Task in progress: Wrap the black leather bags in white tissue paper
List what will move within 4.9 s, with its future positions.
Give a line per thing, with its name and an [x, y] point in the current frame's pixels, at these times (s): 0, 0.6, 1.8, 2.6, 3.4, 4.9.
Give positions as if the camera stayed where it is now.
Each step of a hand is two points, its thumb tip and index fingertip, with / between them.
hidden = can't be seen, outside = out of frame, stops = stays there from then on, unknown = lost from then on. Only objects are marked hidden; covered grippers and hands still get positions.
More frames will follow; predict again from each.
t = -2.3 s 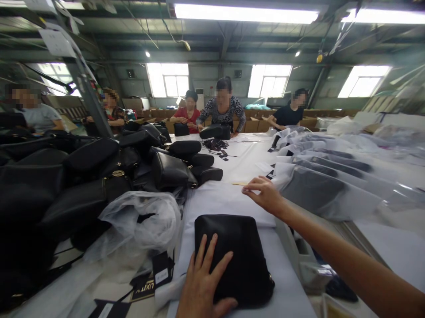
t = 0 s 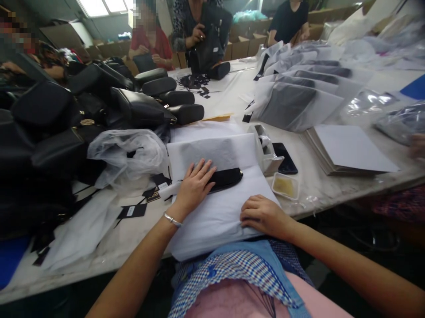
large white tissue paper sheet: [219, 194] [219, 167] [212, 162] [216, 163] [215, 163] [212, 165]
piece of clear tape: hidden hidden hidden hidden [277, 158] [223, 139]
left hand: [213, 183]/[217, 168] [211, 168]/[213, 166] [201, 159]/[202, 152] [209, 169]/[218, 160] stops
right hand: [241, 224]/[241, 221] [232, 163]/[233, 166] [222, 155]/[224, 156] [264, 143]/[265, 141] [283, 162]/[277, 165] [229, 134]/[235, 132]

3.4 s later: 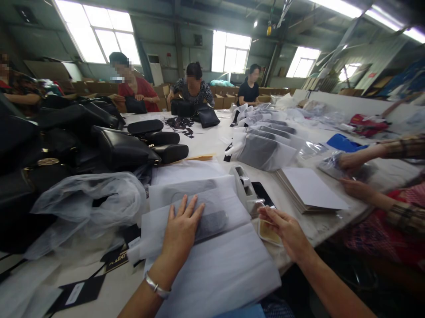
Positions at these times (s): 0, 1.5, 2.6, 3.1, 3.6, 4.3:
large white tissue paper sheet: [201, 210] [197, 213] [199, 210] [200, 210] [190, 211] [191, 210]
piece of clear tape: [260, 205] [208, 182] [208, 187] [208, 187] [208, 187] hidden
piece of clear tape: hidden hidden [259, 205] [265, 208] [214, 211] [179, 201]
left hand: [194, 218]/[203, 206] [192, 217]/[203, 206] [193, 218]/[203, 206] [196, 217]/[202, 206] [172, 208]/[181, 188] [173, 208]/[171, 181]
right hand: [266, 209]/[260, 211] [213, 177]/[219, 175] [265, 209]/[261, 208] [267, 212]/[266, 213] [217, 211]/[218, 211] [177, 205]/[182, 191]

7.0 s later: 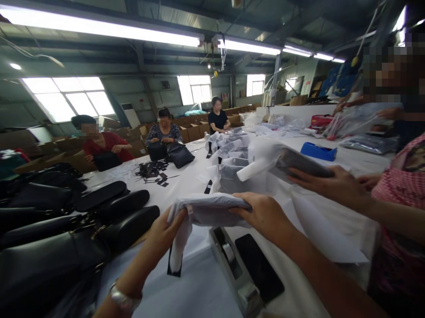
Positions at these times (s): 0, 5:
right hand: [233, 209]/[231, 197] outside

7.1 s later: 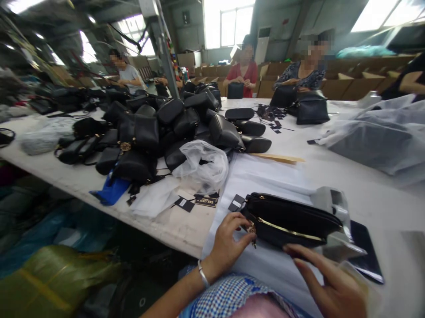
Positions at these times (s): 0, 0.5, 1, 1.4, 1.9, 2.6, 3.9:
small white tissue strip: hidden [158, 195] [175, 184] [260, 258] [309, 275] [268, 236] [244, 234]
left hand: [255, 235]/[253, 226] [171, 194]/[171, 186] [163, 187]/[165, 181] [248, 238]/[252, 237] [253, 227]/[249, 220] [247, 230]/[245, 224] [253, 233]/[248, 233]

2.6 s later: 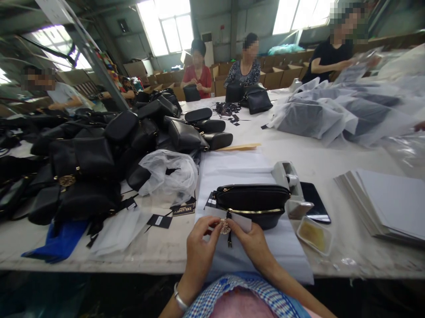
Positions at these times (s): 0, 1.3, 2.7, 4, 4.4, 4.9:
small white tissue strip: [239, 223] [220, 230] [221, 222] [218, 232] stops
left hand: [220, 225]/[217, 221] [225, 226]/[225, 227] [217, 233]/[217, 213] [223, 232]/[222, 230] stops
right hand: [228, 221]/[224, 219] [226, 228]/[226, 226] [220, 227]/[225, 239] [230, 224]/[233, 239] [305, 193]/[304, 195] [317, 205]/[313, 203]

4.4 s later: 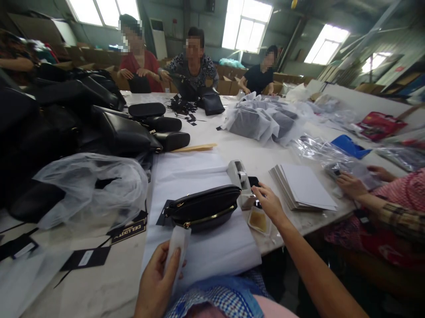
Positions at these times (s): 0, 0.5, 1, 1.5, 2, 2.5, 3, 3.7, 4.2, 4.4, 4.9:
small white tissue strip: [178, 249] [178, 249] [178, 252] [176, 252] [175, 255] [179, 257] [175, 259] [181, 254] [183, 259] [182, 256] [182, 256]
piece of clear tape: hidden [254, 197] [260, 205] [189, 262] [185, 244] hidden hidden hidden hidden hidden hidden
left hand: [182, 250]/[180, 245] [181, 249]/[179, 245] [182, 251]/[180, 246] [178, 254]/[179, 249] [175, 258]/[178, 252] [180, 257]/[184, 253] [179, 257]/[182, 253] [182, 255]/[182, 251] [177, 267]/[183, 255] [184, 277]/[185, 276] [185, 274]/[183, 265]
right hand: [253, 187]/[253, 189] [262, 197]/[259, 195] [260, 206]/[260, 209] [189, 269]/[189, 270] [190, 249]/[186, 252] [188, 246]/[181, 247] [180, 252]/[179, 251] [181, 295]/[184, 285] [184, 290]/[184, 299] [184, 293]/[184, 305] [253, 188]/[250, 191]

